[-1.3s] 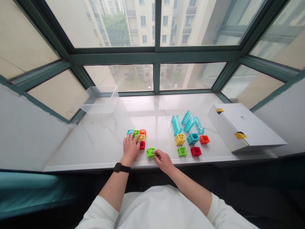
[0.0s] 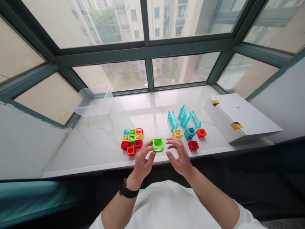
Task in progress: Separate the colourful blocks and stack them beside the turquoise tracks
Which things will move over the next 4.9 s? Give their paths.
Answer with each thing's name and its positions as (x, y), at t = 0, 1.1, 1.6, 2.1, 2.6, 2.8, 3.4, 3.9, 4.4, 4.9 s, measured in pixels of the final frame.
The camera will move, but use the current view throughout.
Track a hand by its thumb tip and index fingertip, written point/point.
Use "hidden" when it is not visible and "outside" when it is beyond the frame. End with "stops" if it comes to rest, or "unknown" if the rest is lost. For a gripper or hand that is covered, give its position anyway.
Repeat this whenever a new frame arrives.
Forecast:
green cube block: (158, 144) (175, 154) (169, 145) (179, 146) stops
left hand: (154, 152)/(156, 149) (169, 160)/(172, 150) (170, 150)/(168, 145) (178, 151)/(176, 142) (178, 150)/(177, 141) (178, 150)/(177, 141) (178, 150)/(178, 141) (178, 150)/(178, 141) (178, 150)/(177, 141) (161, 153)/(161, 146)
right hand: (169, 152)/(168, 143) (179, 151)/(176, 149) (185, 151)/(182, 142) stops

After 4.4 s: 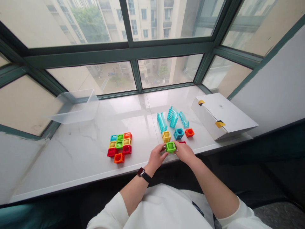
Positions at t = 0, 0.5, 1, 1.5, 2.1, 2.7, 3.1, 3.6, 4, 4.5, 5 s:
orange cube block: (119, 158) (119, 158) (119, 158) (121, 158) (115, 156) (126, 153) (140, 154) (155, 158) (178, 156) (197, 137) (195, 126)
left hand: (168, 153)/(167, 144) (151, 158)/(151, 151) (122, 158)/(119, 149) (123, 159)/(122, 152) (116, 158)/(112, 150) (116, 150)/(124, 146) (136, 148)/(141, 147) (150, 155)/(153, 152) (172, 156)/(175, 152) (193, 145)/(192, 137) (191, 132)/(189, 126)
right hand: (175, 151)/(172, 145) (175, 152)/(172, 144) (181, 145)/(177, 138) (132, 157)/(125, 149) (131, 160)/(125, 150) (135, 157)/(132, 150) (149, 157)/(145, 153) (161, 160)/(157, 149) (181, 158)/(177, 147) (197, 142)/(196, 133) (193, 135)/(191, 125)

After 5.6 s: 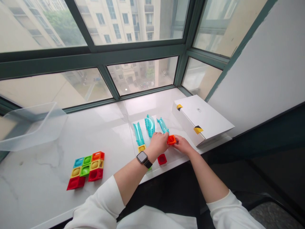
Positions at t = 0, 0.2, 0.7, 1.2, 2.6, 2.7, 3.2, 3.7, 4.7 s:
red cube block: (96, 174) (96, 174) (96, 174) (96, 174) (96, 174) (96, 174) (104, 177) (111, 181) (112, 183)
left hand: (168, 144)/(167, 140) (168, 144)/(167, 140) (168, 144)/(166, 139) (168, 144)/(166, 139) (79, 179)/(86, 170) (84, 171)/(89, 164) (99, 164)/(100, 155) (105, 166)/(105, 157) (104, 200)/(103, 197)
right hand: (171, 144)/(169, 141) (171, 144)/(169, 139) (171, 144)/(169, 138) (171, 144)/(169, 138) (136, 164)/(131, 161) (115, 177)/(107, 176) (107, 186)/(101, 181) (115, 185)/(112, 186) (108, 198)/(113, 183)

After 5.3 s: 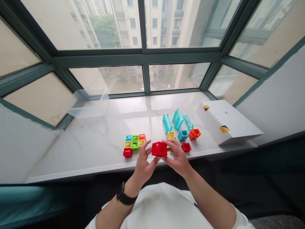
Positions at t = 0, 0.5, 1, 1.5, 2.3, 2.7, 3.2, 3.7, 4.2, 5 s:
red cube block: (160, 149) (168, 152) (183, 144) (188, 144) stops
left hand: (158, 157)/(151, 142) (164, 157)/(163, 145) (179, 149)/(182, 139) (188, 148)/(187, 141) (186, 147)/(184, 143) (185, 147)/(184, 143) (179, 146)/(180, 138) (130, 148)/(129, 142) (138, 140)/(140, 135) (138, 141)/(142, 137)
right hand: (161, 157)/(162, 142) (172, 156)/(169, 144) (193, 146)/(193, 141) (188, 150)/(186, 143) (188, 150)/(186, 143) (189, 150)/(186, 142) (189, 149)/(186, 142) (204, 144)/(203, 142) (148, 155)/(143, 144) (148, 150)/(147, 150)

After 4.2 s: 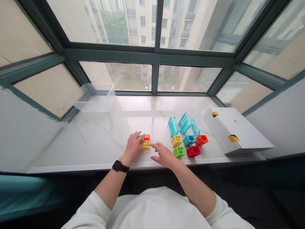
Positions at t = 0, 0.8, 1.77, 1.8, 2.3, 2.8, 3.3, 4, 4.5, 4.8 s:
yellow cube block: (146, 145) (149, 149) (163, 147) (163, 148) (164, 150) (165, 156) (167, 155) (173, 151) (191, 137) (185, 137)
left hand: (143, 140)/(145, 135) (142, 141)/(147, 138) (158, 157)/(160, 150) (158, 158)/(161, 151) (160, 159)/(164, 153) (164, 165)/(167, 164) (163, 164)/(165, 163) (166, 147)/(169, 149) (175, 144)/(175, 134) (178, 143)/(177, 134)
right hand: (152, 158)/(149, 146) (152, 152)/(151, 151) (166, 156)/(165, 154) (166, 157)/(165, 155) (166, 160)/(164, 160) (170, 156)/(168, 150) (175, 146)/(172, 147) (175, 154)/(175, 144) (191, 141)/(193, 134) (186, 141)/(186, 134)

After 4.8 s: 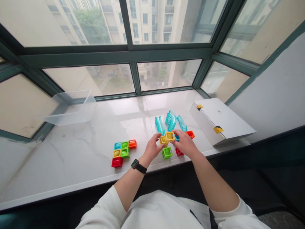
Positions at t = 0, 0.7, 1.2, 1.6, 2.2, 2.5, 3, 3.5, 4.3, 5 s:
orange cube block with slotted side: (132, 144) (132, 144) (132, 144) (132, 144) (132, 144) (132, 144) (136, 149) (138, 151) (147, 153) (143, 157)
left hand: (165, 144)/(162, 135) (164, 144)/(161, 134) (164, 144)/(163, 136) (158, 144)/(156, 137) (124, 149)/(124, 146) (126, 151)/(126, 148) (128, 152)/(128, 151) (127, 151)/(127, 150) (126, 150)/(126, 147) (140, 161)/(140, 153)
right hand: (172, 141)/(171, 134) (168, 141)/(166, 133) (168, 141)/(166, 134) (168, 141)/(166, 133) (160, 146)/(157, 140) (141, 161)/(136, 155) (138, 157)/(135, 151) (140, 154)/(141, 153) (152, 154)/(154, 154) (146, 164)/(149, 153)

